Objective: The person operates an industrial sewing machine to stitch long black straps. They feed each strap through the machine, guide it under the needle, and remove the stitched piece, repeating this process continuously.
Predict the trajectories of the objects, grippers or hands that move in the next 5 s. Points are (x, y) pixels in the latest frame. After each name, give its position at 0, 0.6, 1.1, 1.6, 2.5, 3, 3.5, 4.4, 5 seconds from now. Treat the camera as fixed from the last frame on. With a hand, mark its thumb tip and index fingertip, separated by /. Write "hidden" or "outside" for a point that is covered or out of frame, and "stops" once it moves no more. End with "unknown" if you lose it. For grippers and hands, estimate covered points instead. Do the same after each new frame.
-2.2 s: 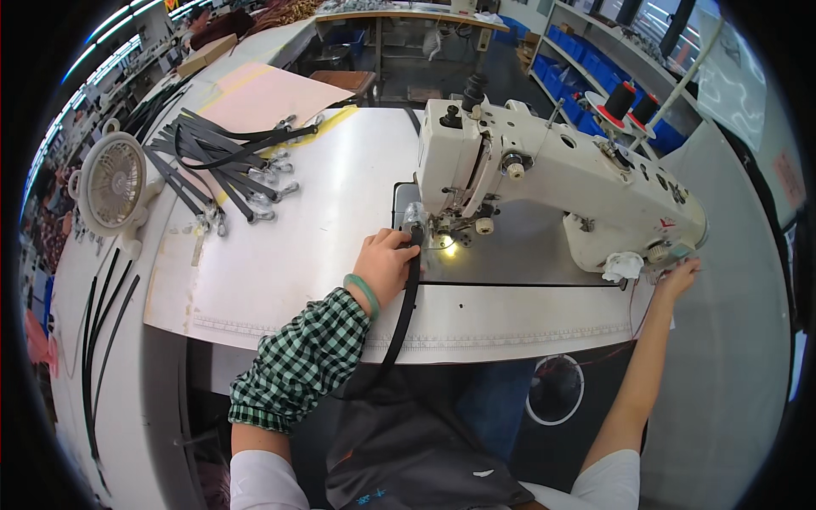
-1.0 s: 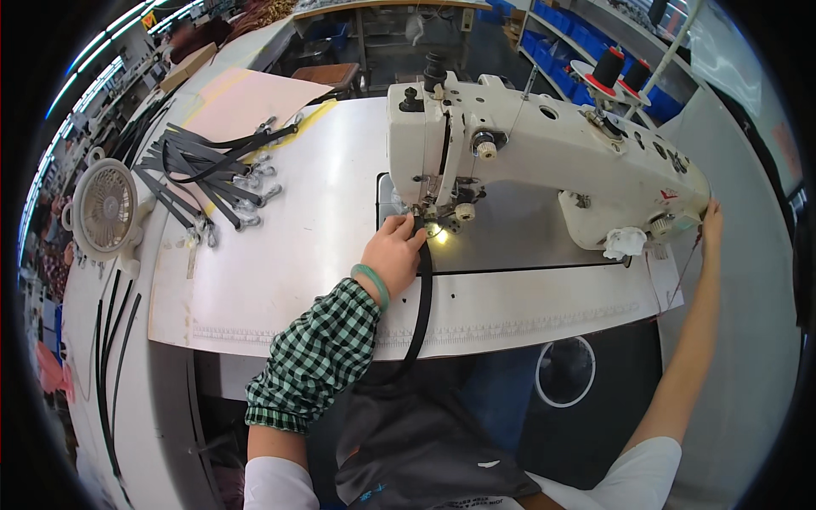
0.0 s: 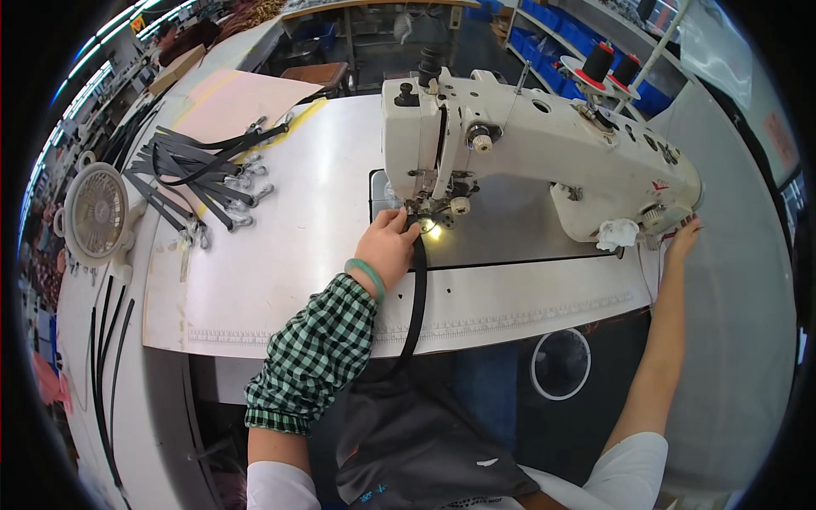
black strap with metal clasps: (418, 315) (417, 316) (412, 320) (409, 320) (406, 312) (423, 314) (429, 322) (429, 266) (428, 303)
thread snips on red cord: (671, 235) (686, 233) hidden hidden hidden (676, 232) (510, 307) (461, 324) (482, 275)
left hand: (406, 246)/(417, 224) (404, 249)/(415, 231) (402, 242)/(416, 228) (400, 240)/(415, 226) (404, 231)/(416, 223) (411, 242)/(418, 229) (409, 257)/(415, 245) (397, 169)/(391, 148) (363, 203)/(365, 186)
right hand: (699, 218)/(692, 212) (698, 196)/(690, 199) (704, 166)/(703, 167) (702, 173)/(696, 185) (704, 170)/(702, 179) (695, 217)/(687, 219) (498, 288)/(489, 271) (442, 316)/(431, 301) (457, 275)/(460, 263)

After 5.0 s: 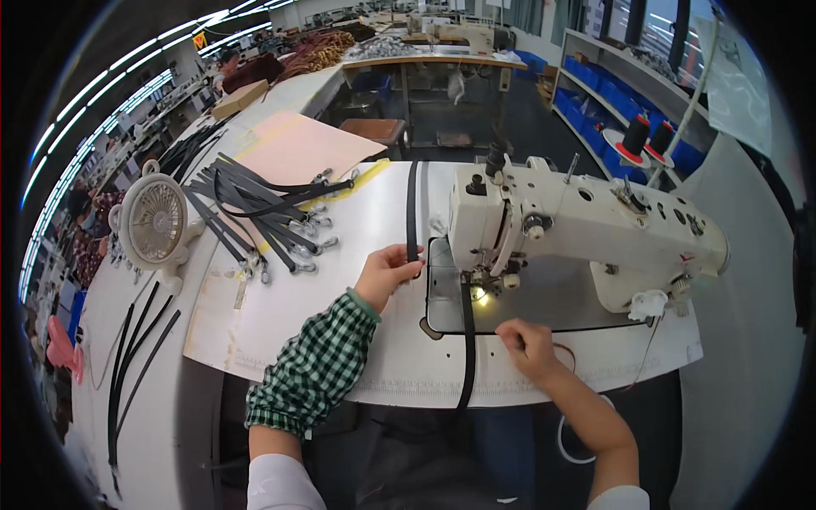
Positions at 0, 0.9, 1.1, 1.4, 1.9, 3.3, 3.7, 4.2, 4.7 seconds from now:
black strap with metal clasps: (469, 363) (470, 383) (475, 389) (476, 386) (481, 379) (469, 401) (466, 398) stops
long black strap: (412, 204) (402, 238) (403, 238) (388, 237) (239, 189) (148, 372) stops
thread snips on red cord: (520, 342) (480, 350) (488, 368) (486, 364) (492, 361) (477, 375) (471, 376) stops
left hand: (418, 268)/(420, 252) (423, 313)/(427, 284) (423, 313)/(427, 282) (421, 312)/(424, 280) (113, 292)/(117, 280) (455, 316)/(464, 306) (453, 327)/(462, 305) stops
right hand: (497, 341)/(501, 329) (471, 340)/(467, 328) (475, 358)/(468, 350) (473, 353)/(468, 346) (474, 353)/(473, 344) (468, 367)/(472, 360) stops

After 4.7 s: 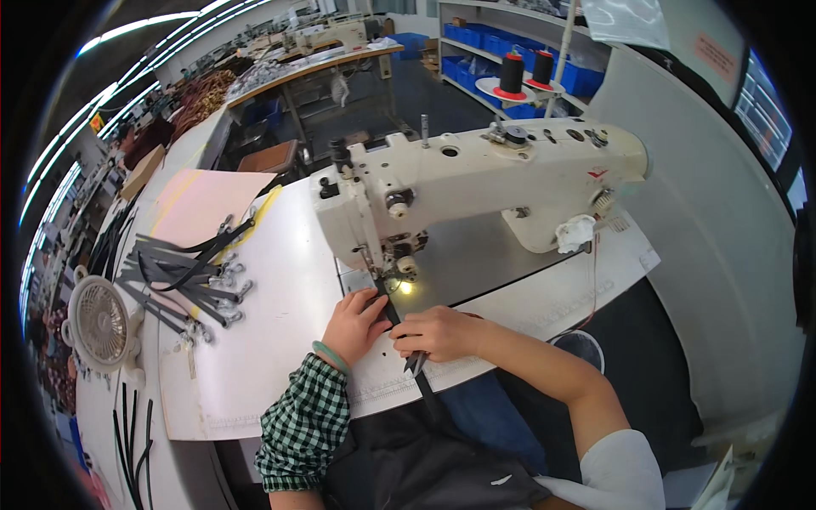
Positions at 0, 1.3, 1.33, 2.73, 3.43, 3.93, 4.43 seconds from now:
black strap with metal clasps: (422, 382) (394, 312) (394, 312) (352, 245) (331, 206) (303, 231) (297, 235)
thread snips on red cord: (416, 362) (423, 360) (423, 360) (601, 193) (647, 198) stops
left hand: (387, 325)/(385, 299) (392, 327)/(389, 294) (392, 326)/(388, 294) (371, 268)/(374, 261) (371, 269)/(370, 262) (373, 287)/(369, 283) (370, 285)/(367, 281)
right hand: (410, 354)/(410, 349) (416, 352)/(413, 348) (416, 352)/(412, 348) (611, 195)/(605, 184) (655, 161)/(650, 167) (649, 178)/(639, 177) (652, 161)/(646, 168)

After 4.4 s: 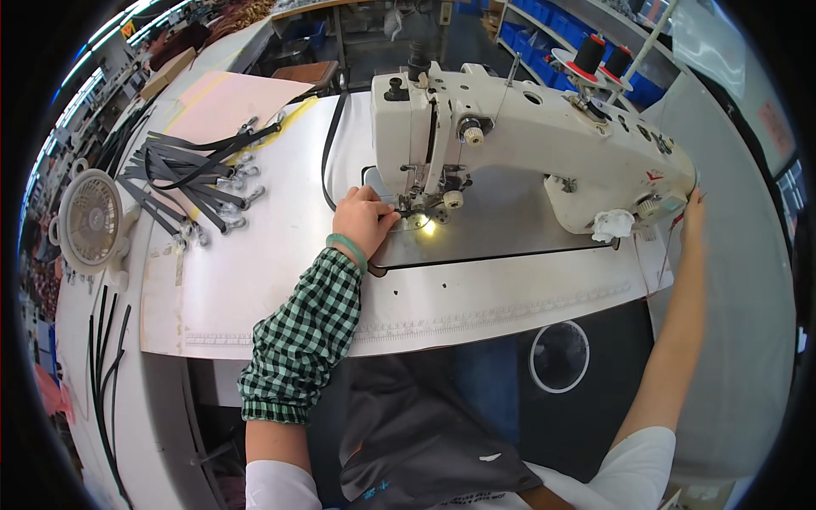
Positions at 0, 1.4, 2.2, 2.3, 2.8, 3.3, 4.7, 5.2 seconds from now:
black strap with metal clasps: (328, 147) (331, 167) (341, 160) (347, 164) (349, 300) (439, 343) (424, 260) (423, 255)
thread snips on red cord: (677, 219) (678, 223) (650, 229) (624, 242) (465, 294) (442, 307) (449, 315) (453, 313)
left hand: (394, 215)/(391, 211) (408, 248)/(398, 242) (419, 248)/(415, 238) (421, 260)/(417, 249) (432, 321)/(432, 311) (434, 415)/(447, 395) (413, 263)/(416, 235) (416, 261)/(417, 232)
right hand: (696, 186)/(687, 190) (696, 185)/(689, 192) (668, 223)/(658, 216) (638, 231)/(629, 227) (464, 287)/(452, 276) (428, 300)/(425, 292) (434, 307)/(430, 299) (437, 304)/(429, 297)

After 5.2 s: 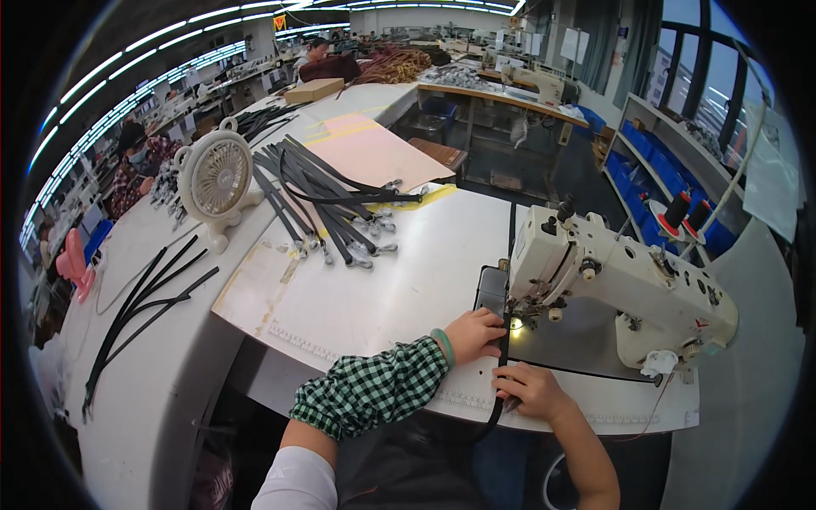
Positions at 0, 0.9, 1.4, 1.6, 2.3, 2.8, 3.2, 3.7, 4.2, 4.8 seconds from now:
black strap with metal clasps: (504, 351) (504, 349) (503, 345) (502, 343) (503, 340) (503, 336) (503, 326) (503, 318) stops
thread snips on red cord: (513, 403) (510, 403) (511, 402) (509, 403) (503, 404) (516, 394) (518, 376) (585, 374) (724, 362) (721, 360)
left hand: (494, 354)/(504, 331) (495, 354)/(504, 330) (494, 354)/(504, 331) (494, 355)/(504, 331) (489, 355)/(501, 331) (491, 351)/(499, 333) (487, 338)/(499, 332) (497, 335)/(503, 323) stops
right hand: (502, 393)/(499, 385) (502, 391)/(500, 384) (503, 391)/(499, 384) (503, 392)/(500, 385) (499, 392)/(500, 385) (514, 388)/(506, 376) (521, 369)/(512, 360) (593, 355)/(590, 342) (740, 319)/(739, 325) (741, 321)/(737, 329)

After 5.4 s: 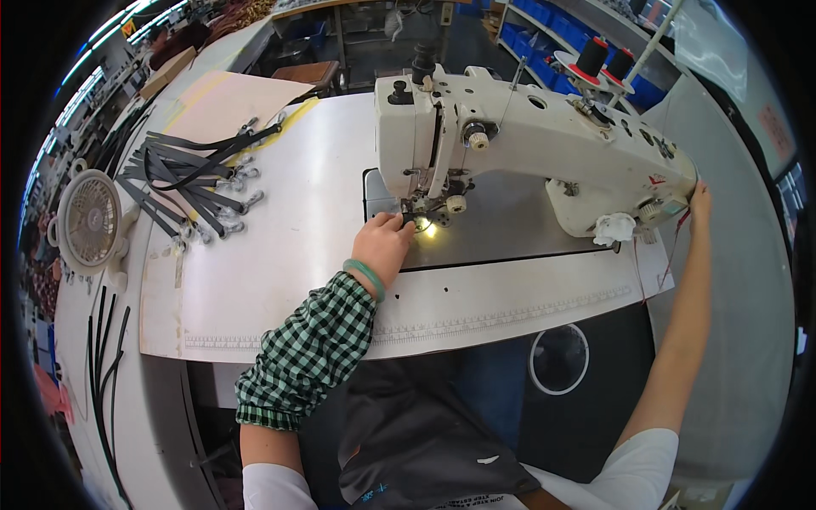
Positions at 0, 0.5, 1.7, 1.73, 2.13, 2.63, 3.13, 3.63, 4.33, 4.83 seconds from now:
black strap with metal clasps: (408, 217) (405, 215) (407, 214) (407, 214) (409, 213) (406, 212) (368, 142) (358, 139) (369, 134) (369, 134)
black strap with metal clasps: hidden hidden hidden hidden hidden hidden hidden hidden (220, 274) (381, 311)
thread snips on red cord: (683, 219) (675, 224) (672, 223) (674, 221) (669, 228) (660, 232) (661, 225) (662, 219) (444, 354) (427, 392)
sewing machine handwheel: (694, 187) (691, 186) (692, 186) (693, 186) (694, 191) (693, 189) (684, 181) (675, 175) (699, 192) (699, 192)
left hand: (401, 238)/(409, 225) (399, 239)/(406, 225) (401, 234)/(405, 226) (400, 235)/(404, 226) (400, 237)/(408, 226) (399, 235)/(405, 222) (369, 216)/(371, 207) (364, 211)/(362, 184) (368, 307)/(362, 310) (337, 237)/(327, 219)
right hand: (699, 178)/(695, 184) (698, 186)/(695, 186) (696, 190)/(690, 190) (696, 186)/(690, 187) (691, 199)/(684, 200) (685, 205)/(677, 203) (687, 165)/(686, 171) (682, 191)/(676, 190) (430, 324)/(405, 291) (413, 399)/(414, 409)

